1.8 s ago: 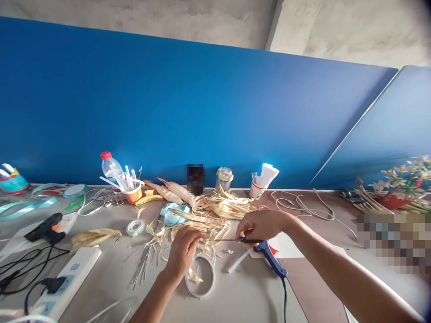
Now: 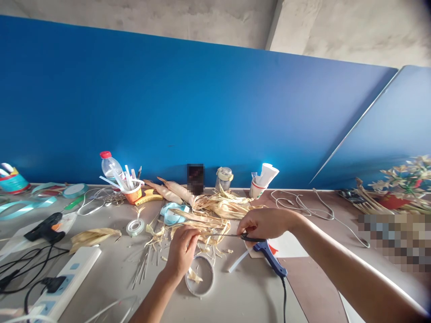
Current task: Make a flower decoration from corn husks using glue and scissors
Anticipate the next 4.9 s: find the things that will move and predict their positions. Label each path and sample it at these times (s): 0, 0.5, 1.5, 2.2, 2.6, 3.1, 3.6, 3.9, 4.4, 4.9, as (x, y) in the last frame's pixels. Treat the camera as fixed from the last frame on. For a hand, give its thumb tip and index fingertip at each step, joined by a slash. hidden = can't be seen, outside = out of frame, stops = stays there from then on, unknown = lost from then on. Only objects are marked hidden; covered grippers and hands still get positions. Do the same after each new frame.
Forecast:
black-handled scissors: (238, 236) (237, 236) (229, 219) (205, 218) (204, 217) (224, 210) (203, 218) (222, 204) (232, 212) (241, 219)
small corn husk flower: (202, 235) (202, 235) (191, 227) (194, 224) (193, 224) (190, 223) (192, 224) (190, 223) (191, 223) (197, 225)
left hand: (196, 235)/(201, 233) (196, 234)/(201, 234) (189, 225)/(189, 226) (191, 226)/(191, 226) (192, 227)/(191, 226) (190, 227)/(188, 225) (191, 226)/(190, 225) (189, 226)/(187, 225) (191, 228)/(188, 226) (198, 229)/(197, 229)
right hand: (248, 241)/(241, 243) (249, 241)/(242, 246) (222, 223)/(220, 214) (202, 223)/(204, 213) (200, 224)/(203, 212) (219, 215)/(222, 205) (199, 224)/(203, 214) (224, 213)/(222, 205) (238, 220)/(235, 215) (199, 226)/(198, 231)

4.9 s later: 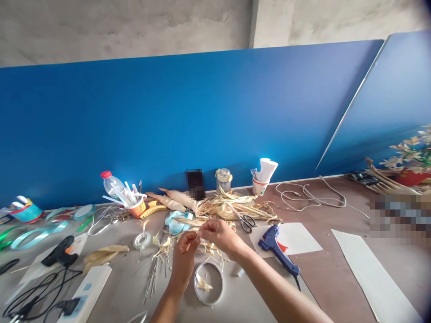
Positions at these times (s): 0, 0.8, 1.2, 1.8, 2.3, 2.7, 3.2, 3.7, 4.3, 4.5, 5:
small corn husk flower: (199, 232) (199, 235) (189, 232) stops
left hand: (200, 236)/(200, 236) (198, 239)/(198, 238) (189, 234)/(188, 233) (190, 234)/(191, 234) (186, 232)/(186, 231) (187, 232)/(188, 233) stops
right hand: (200, 233)/(200, 238) (203, 229)/(207, 233) (210, 201)/(205, 198) (205, 193)/(201, 185) (190, 187)/(206, 177) (189, 186)/(207, 177) (199, 198)/(199, 191) (206, 186)/(203, 173) (207, 187)/(200, 175) (208, 194)/(200, 185) (206, 197)/(200, 191)

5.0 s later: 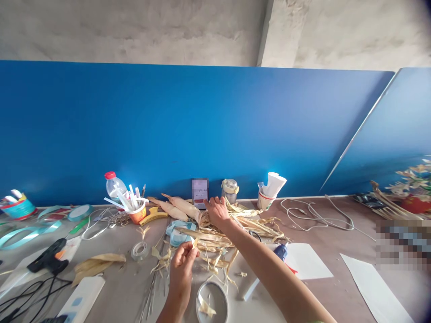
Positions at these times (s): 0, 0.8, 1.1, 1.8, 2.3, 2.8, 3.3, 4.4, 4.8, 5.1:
small corn husk flower: (195, 243) (205, 245) (204, 247) (203, 247) (204, 247) (197, 243) (198, 244) (203, 249) (208, 251) (205, 248)
small corn husk petal: (205, 305) (205, 305) (205, 305) (205, 305) (205, 305) (205, 305) (205, 305) (213, 260) (213, 248) (212, 248)
left hand: (196, 247)/(194, 245) (204, 251)/(202, 252) (210, 255)/(207, 254) (205, 253)/(206, 256) (205, 253)/(203, 257) (199, 250)/(197, 251) (199, 249)/(196, 250) (205, 254)/(202, 251) (210, 255)/(207, 256) (206, 252)/(202, 252)
right hand: (211, 208)/(205, 200) (214, 243)/(206, 240) (211, 255)/(204, 251) (212, 258)/(202, 251) (212, 256)/(201, 254) (243, 236)/(236, 237) (231, 263)/(226, 266) (227, 264)/(220, 269) (216, 257)/(211, 243) (219, 254)/(214, 245)

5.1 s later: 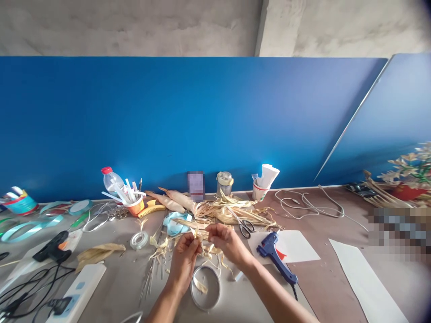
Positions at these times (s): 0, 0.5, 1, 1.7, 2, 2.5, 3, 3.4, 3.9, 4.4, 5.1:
left hand: (199, 239)/(196, 238) (201, 240)/(199, 239) (203, 242)/(201, 240) (193, 235)/(194, 237) (197, 238)/(196, 238) (201, 240)/(201, 237) (203, 242)/(204, 239) (205, 245)/(208, 242) (205, 249)/(205, 248) (200, 243)/(200, 243) (202, 243)/(200, 242)
right hand: (212, 240)/(207, 232) (208, 242)/(204, 234) (207, 236)/(209, 239) (210, 234)/(211, 236) (209, 234)/(210, 237) (210, 236)/(206, 239) (210, 236)/(205, 240) (210, 235)/(206, 238) (207, 237)/(206, 238) (206, 241)/(206, 238) (203, 239)/(206, 243)

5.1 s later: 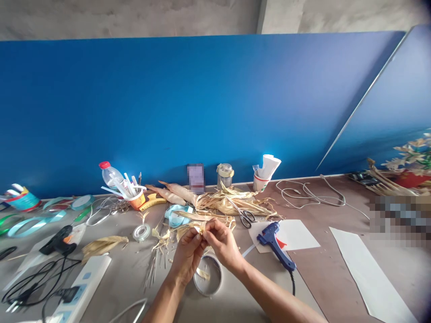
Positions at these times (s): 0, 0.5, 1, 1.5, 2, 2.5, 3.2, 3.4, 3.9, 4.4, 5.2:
blue hot glue gun: (274, 243) (274, 243) (274, 243) (274, 243) (274, 243) (269, 236) (280, 235) (307, 234) (226, 244) (219, 248) (217, 248)
small corn husk flower: (200, 229) (201, 228) (201, 228) (202, 228) (201, 230) (194, 224) (195, 224) (196, 222) (192, 223) (195, 224) (195, 226)
left hand: (202, 235)/(200, 233) (202, 234)/(200, 232) (202, 232)/(202, 229) (202, 233)/(201, 230) (201, 233)/(196, 230) (196, 231)/(193, 229) (197, 233)/(193, 230) (198, 232)/(194, 231) (193, 230)/(190, 229) stops
right hand: (203, 231)/(206, 235) (204, 230)/(208, 235) (204, 230)/(208, 234) (204, 230)/(208, 235) (220, 221)/(218, 214) (267, 240)/(266, 233) (285, 245)/(281, 236) (299, 249)/(283, 237) (224, 253)/(230, 259) (218, 256)/(221, 257) (218, 256)/(221, 258)

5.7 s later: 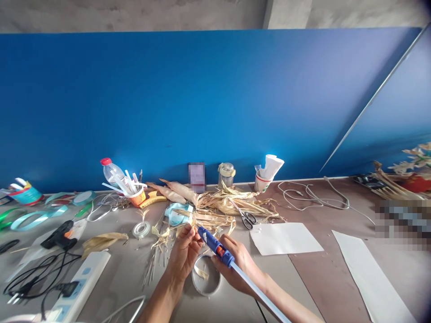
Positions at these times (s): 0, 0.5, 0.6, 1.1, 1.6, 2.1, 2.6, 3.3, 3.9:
blue hot glue gun: (217, 247) (218, 248) (218, 251) (220, 250) (266, 231) (282, 236) (287, 244) stops
left hand: (195, 229)/(191, 228) (195, 229)/(191, 228) (194, 228)/(191, 228) (194, 229)/(190, 229) (193, 230)/(190, 229) (194, 231)/(190, 229) (196, 231)/(192, 229) (200, 234)/(197, 233) (200, 238)/(197, 238)
right hand: (217, 255)/(222, 258) (218, 255)/(223, 259) (218, 258)/(221, 260) (219, 258)/(218, 257) (267, 242)/(266, 228) (286, 245)/(284, 236) (226, 234)/(216, 230) (203, 216)/(205, 226) (203, 223)/(203, 229)

